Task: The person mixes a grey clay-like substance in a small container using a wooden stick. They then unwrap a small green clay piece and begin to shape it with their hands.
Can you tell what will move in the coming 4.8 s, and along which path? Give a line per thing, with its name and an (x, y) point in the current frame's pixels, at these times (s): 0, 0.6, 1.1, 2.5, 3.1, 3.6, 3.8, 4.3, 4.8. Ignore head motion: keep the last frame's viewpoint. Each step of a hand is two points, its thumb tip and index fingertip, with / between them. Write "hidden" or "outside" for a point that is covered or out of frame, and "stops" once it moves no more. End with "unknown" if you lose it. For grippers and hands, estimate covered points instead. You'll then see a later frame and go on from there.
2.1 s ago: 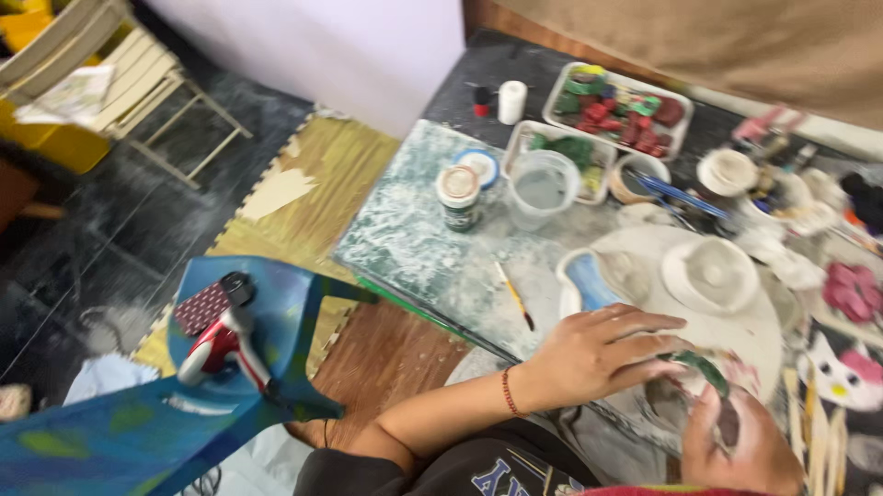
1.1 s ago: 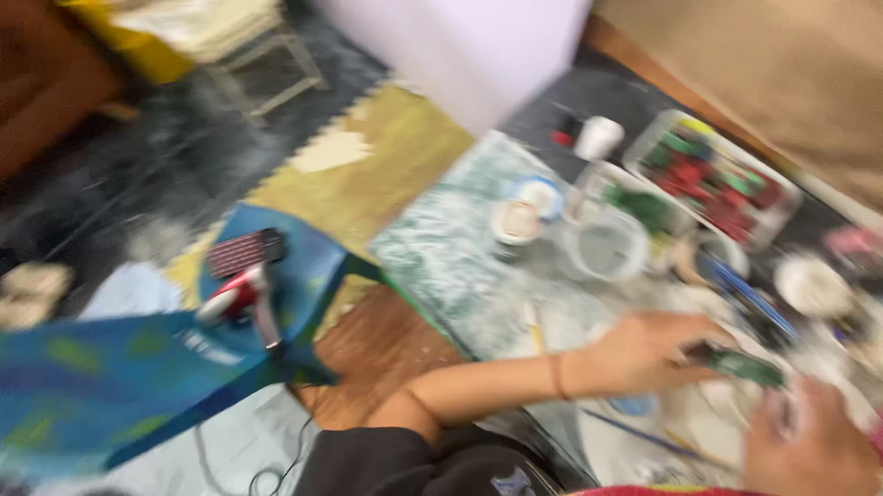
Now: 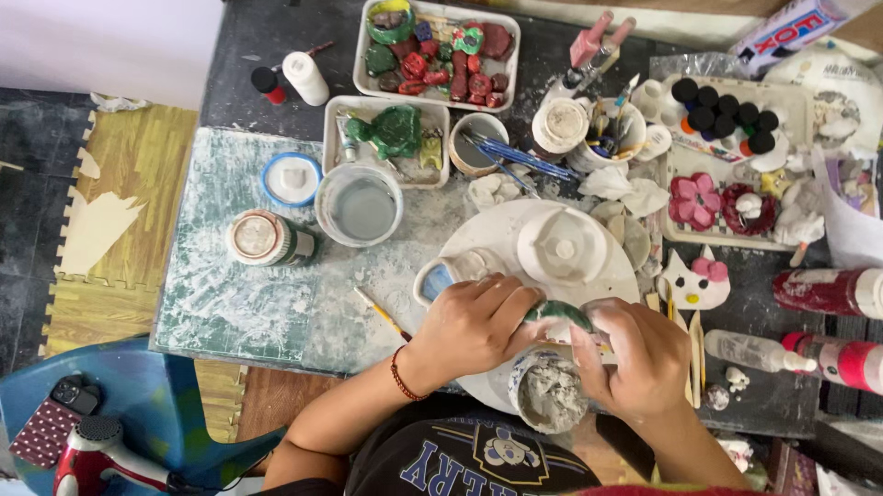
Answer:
small green clay dish with white and red inside: (560, 321) (581, 306) (582, 297) (565, 299) (558, 307) (558, 308) (558, 305) (568, 312) (569, 305)
small white clay fragment: hidden hidden hidden hidden hidden hidden hidden (584, 317) (602, 323)
left hand: (543, 328)/(531, 295) (555, 306)/(565, 289) (562, 298)/(566, 277) (560, 296)/(554, 274) (549, 309)/(546, 283) (555, 304)/(544, 281) (556, 300)/(544, 281) (561, 308)/(550, 287) (563, 303)/(557, 283)
right hand: (578, 324)/(595, 314) (607, 304)/(612, 299) (591, 305)/(613, 283) (571, 302)/(589, 294) (566, 309)/(576, 298) (563, 312)/(570, 304) (570, 307)/(573, 301) (596, 338)/(581, 319) (612, 321)/(606, 351)

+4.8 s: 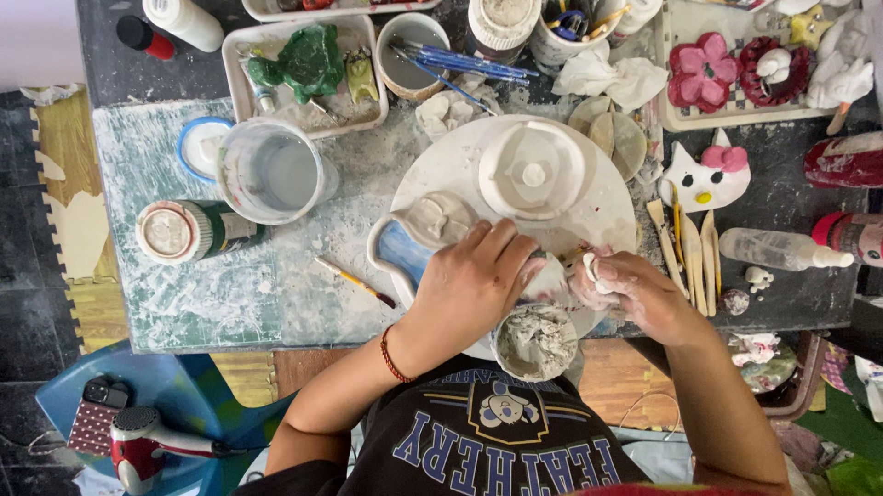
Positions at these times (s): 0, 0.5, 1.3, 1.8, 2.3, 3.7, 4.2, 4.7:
small green clay dish with white and red inside: (542, 277) (540, 264) (537, 243) stops
small white clay fragment: (595, 269) (587, 277) (571, 332) (557, 319) (550, 296) (568, 308) (572, 306) (574, 305)
left hand: (538, 269)/(528, 246) (559, 288)/(566, 234) (550, 351)/(560, 333) (542, 326)/(551, 315) (535, 301)/(541, 290) (552, 319)/(555, 300) (560, 321)/(561, 298) (560, 316)/(563, 298)
right hand: (606, 268)/(603, 299) (602, 281)/(597, 305) (604, 344)/(575, 329) (608, 332)/(601, 317) (604, 305)/(604, 274) (575, 319)/(591, 308) (579, 309)/(598, 306) (581, 322)/(602, 315)

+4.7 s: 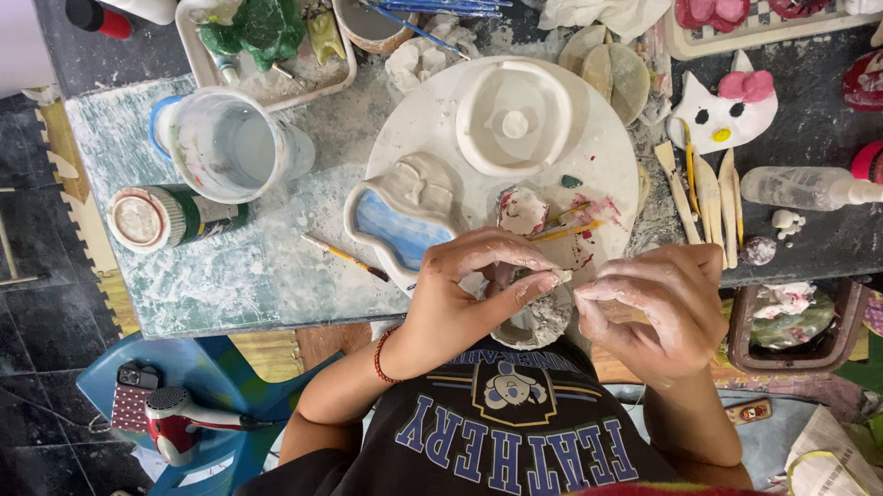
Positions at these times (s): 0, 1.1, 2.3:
small white clay fragment: (561, 276) (593, 265) hidden
left hand: (547, 288)/(549, 269) (574, 275)/(580, 253) (493, 305)/(485, 292)
right hand: (572, 293)/(593, 285) (594, 283)/(620, 260) (609, 241)/(628, 232)

